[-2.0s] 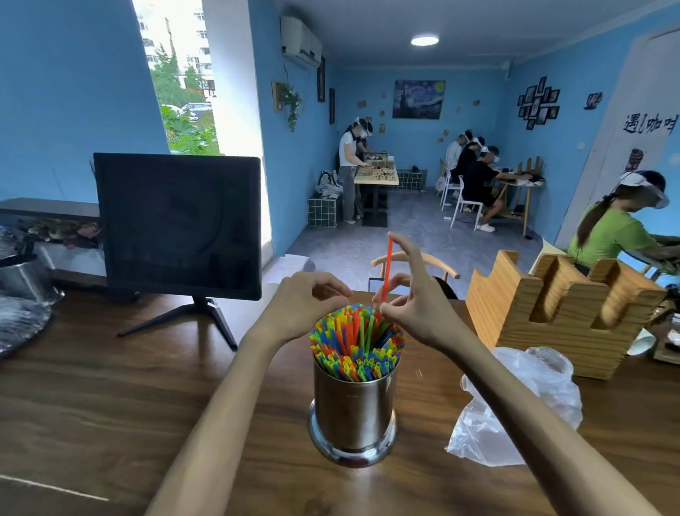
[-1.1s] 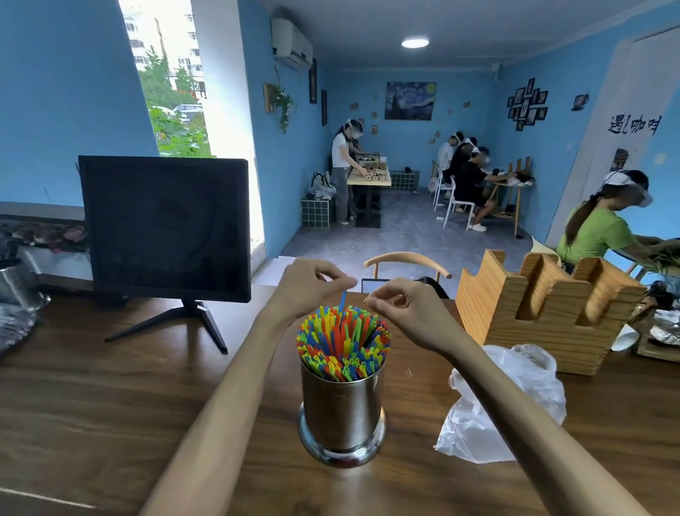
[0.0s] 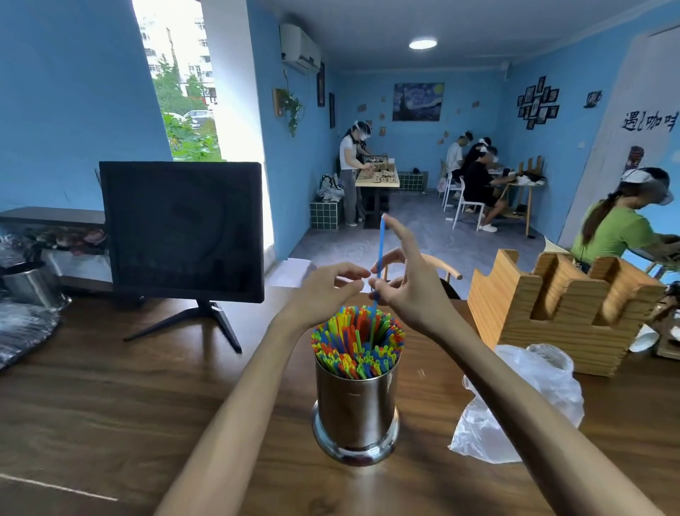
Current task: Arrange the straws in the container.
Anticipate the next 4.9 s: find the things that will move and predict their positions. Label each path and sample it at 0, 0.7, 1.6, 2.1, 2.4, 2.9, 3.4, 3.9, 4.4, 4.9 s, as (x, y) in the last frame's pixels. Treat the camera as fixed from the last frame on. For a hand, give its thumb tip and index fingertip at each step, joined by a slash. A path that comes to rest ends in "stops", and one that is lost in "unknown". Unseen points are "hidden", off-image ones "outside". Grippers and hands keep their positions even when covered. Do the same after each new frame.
blue straw: hidden hidden (359, 250) (399, 262) (377, 287) hidden hidden hidden hidden hidden
blue straw: hidden hidden hidden (360, 309) (360, 309) (361, 311) (355, 292) (355, 246) (383, 282) hidden
left hand: (362, 280)/(370, 276) (371, 301)/(370, 306) (322, 194)/(325, 203) (345, 297)/(340, 275) (353, 308)/(356, 295) (360, 292)/(366, 288) (368, 253)/(374, 250) (317, 209)/(311, 217) (348, 296)/(341, 301) (343, 310)/(340, 309)
right hand: (373, 279)/(386, 216) (374, 317)/(375, 316) (386, 268)/(375, 275) (450, 236)/(441, 239) (379, 262)/(392, 229) (400, 275)/(382, 293) (404, 277)/(389, 284) (405, 271)/(401, 273) (397, 248)/(390, 236) (370, 288)/(368, 294)

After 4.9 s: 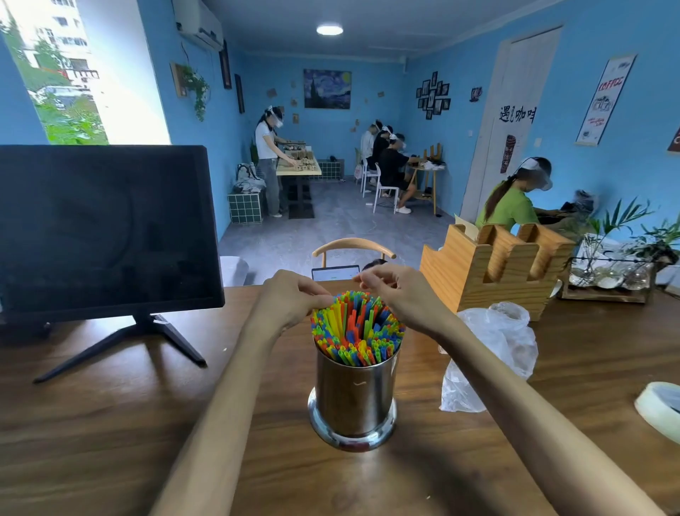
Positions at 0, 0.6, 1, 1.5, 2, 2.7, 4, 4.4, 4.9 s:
bunch of green and blue straws: hidden (348, 304) (351, 289) (361, 252) (352, 225) (339, 257) hidden hidden hidden
pair of green straws: hidden hidden hidden hidden hidden hidden hidden (356, 290) (351, 248)
left hand: (333, 299)/(330, 298) (333, 301)/(334, 298) (336, 302)/(333, 295) (361, 275)/(363, 274) (311, 222)/(315, 223) (343, 216)/(341, 204) (360, 287)/(363, 298) (358, 287)/(360, 296) (344, 235)/(362, 262)
right hand: (362, 273)/(356, 279) (349, 286)/(353, 297) (352, 258)/(357, 267) (375, 196)/(371, 203) (416, 222)/(407, 232) (350, 282)/(342, 275) (358, 286)/(357, 298) (359, 266)/(360, 279) (341, 219)/(344, 222)

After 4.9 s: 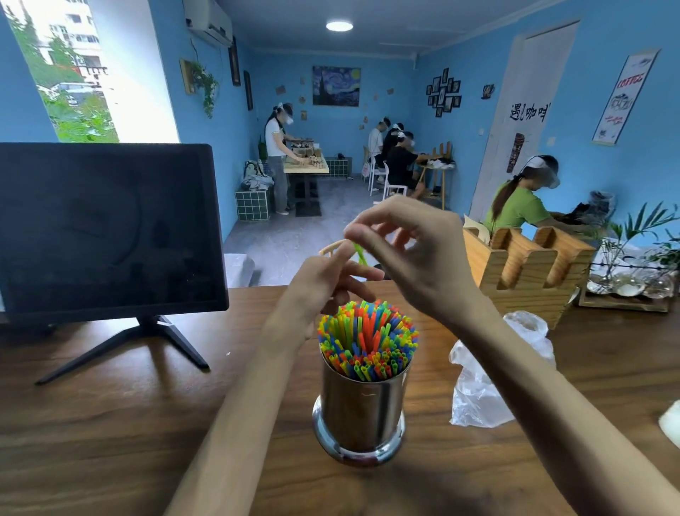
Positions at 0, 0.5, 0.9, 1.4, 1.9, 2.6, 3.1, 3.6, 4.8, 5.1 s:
pair of green straws: (361, 255) (343, 257) (359, 281) hidden hidden hidden hidden hidden hidden hidden
green straw: hidden hidden hidden hidden hidden (363, 279) (345, 230) (327, 239) (333, 233) (354, 218)
blue straw: hidden hidden hidden hidden hidden (361, 290) (343, 236) (323, 244) (329, 240) (312, 238)
left hand: (354, 241)/(371, 270) (352, 251)/(359, 257) (369, 298)/(367, 294) (344, 274)/(351, 283) (337, 274)/(343, 285) (357, 283)/(358, 287) (343, 238)/(358, 249) (328, 232)/(329, 222) (330, 230)/(335, 223) (315, 232)/(314, 223)
right hand: (351, 226)/(354, 230) (357, 245)/(359, 241) (350, 250)/(349, 230) (373, 265)/(362, 272) (354, 295)/(359, 304) (371, 239)/(369, 240) (399, 198)/(398, 194) (367, 312)/(361, 291) (368, 292)/(367, 269) (410, 219)/(414, 214)

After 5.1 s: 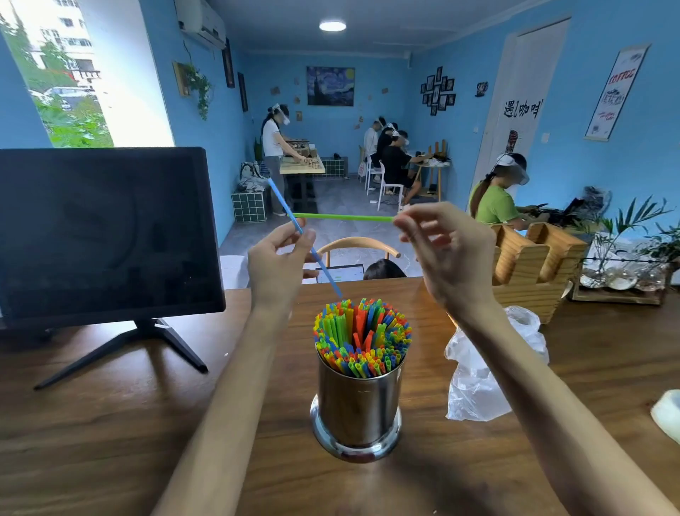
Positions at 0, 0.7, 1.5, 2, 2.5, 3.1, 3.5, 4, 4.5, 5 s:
green straw: (345, 217) (350, 250) (348, 279) (351, 307) hidden hidden hidden hidden hidden hidden
blue straw: (305, 238) (356, 228) (341, 275) (331, 302) hidden hidden hidden hidden hidden hidden
bunch of red and green straws: hidden hidden hidden (360, 302) (369, 257) (360, 218) (319, 242) (317, 239) (336, 258) (342, 250)
left hand: (309, 232)/(307, 223) (353, 250)/(358, 241) (343, 277)/(354, 277) (370, 296)/(351, 254) (356, 246)/(343, 228) (326, 252)/(333, 248) (300, 234)/(309, 247) (312, 219)/(322, 217) (343, 233)/(337, 215) (355, 218)/(339, 168)
right hand: (400, 218)/(404, 213) (372, 200)/(385, 187) (361, 298)/(362, 303) (367, 272)/(364, 271) (385, 198)/(379, 191) (427, 169)/(421, 165) (389, 234)/(384, 226) (348, 286)/(350, 285) (340, 304)/(346, 296) (340, 290)/(344, 287)

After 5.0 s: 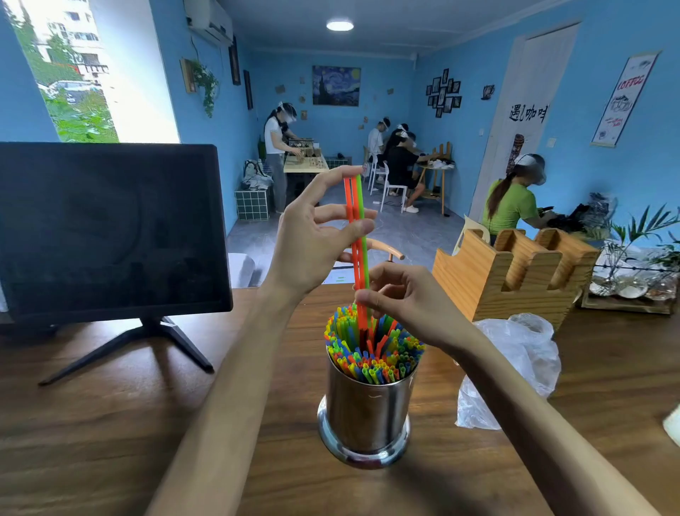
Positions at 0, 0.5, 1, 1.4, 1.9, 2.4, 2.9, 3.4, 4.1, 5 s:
bunch of red and green straws: (359, 253) (359, 310) hidden hidden hidden hidden hidden hidden hidden hidden
pair of blue and green straws: hidden hidden (382, 320) (378, 309) (369, 286) (358, 259) (372, 286) hidden hidden hidden
left hand: (374, 222)/(359, 170) (372, 285)/(370, 261) (374, 323)/(374, 313) (373, 312)/(376, 310) (357, 246)/(377, 270) (363, 251)/(368, 258) (378, 297)/(381, 302) (364, 312)/(358, 283) (364, 312)/(377, 299) (358, 248)/(381, 275)
right hand: (355, 294)/(359, 290) (367, 303)/(368, 301) (381, 299)/(380, 303) (381, 284)/(381, 292) (364, 241)/(367, 240) (384, 264)/(385, 259) (372, 247)/(366, 228) (366, 307)/(367, 299) (381, 289)/(380, 301) (361, 272)/(361, 273)

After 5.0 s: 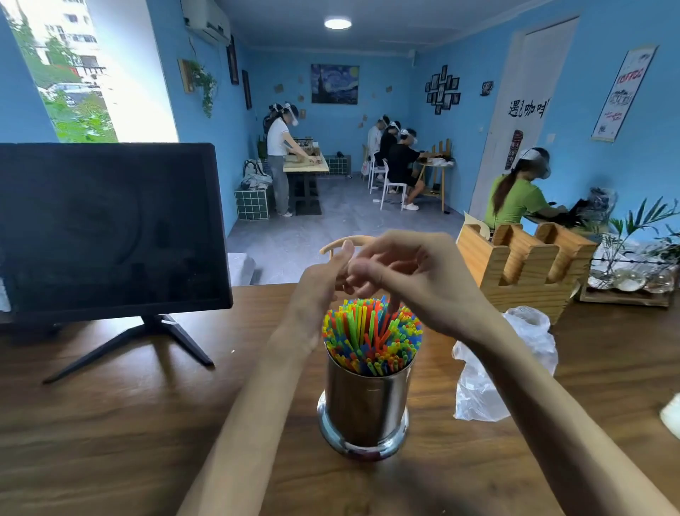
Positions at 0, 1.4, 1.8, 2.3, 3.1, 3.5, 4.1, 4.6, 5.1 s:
blue straw: hidden (378, 284) (365, 271) (331, 258) hidden hidden hidden hidden hidden
blue straw: hidden hidden hidden hidden hidden hidden hidden (384, 267) (322, 250)
left hand: (353, 242)/(377, 269) (380, 299)/(367, 291) (354, 263)/(367, 256) (327, 239)/(299, 208) (353, 317)/(362, 306) (349, 315)/(362, 304) (350, 315)/(366, 297) (379, 302)/(384, 304) (288, 238)/(290, 238)
right hand: (355, 265)/(356, 266) (376, 237)/(379, 243) (371, 293)/(370, 292) (381, 309)/(372, 319) (349, 351)/(350, 347) (352, 348)/(352, 345) (348, 333)/(348, 336) (408, 206)/(402, 223) (398, 262)/(391, 268)

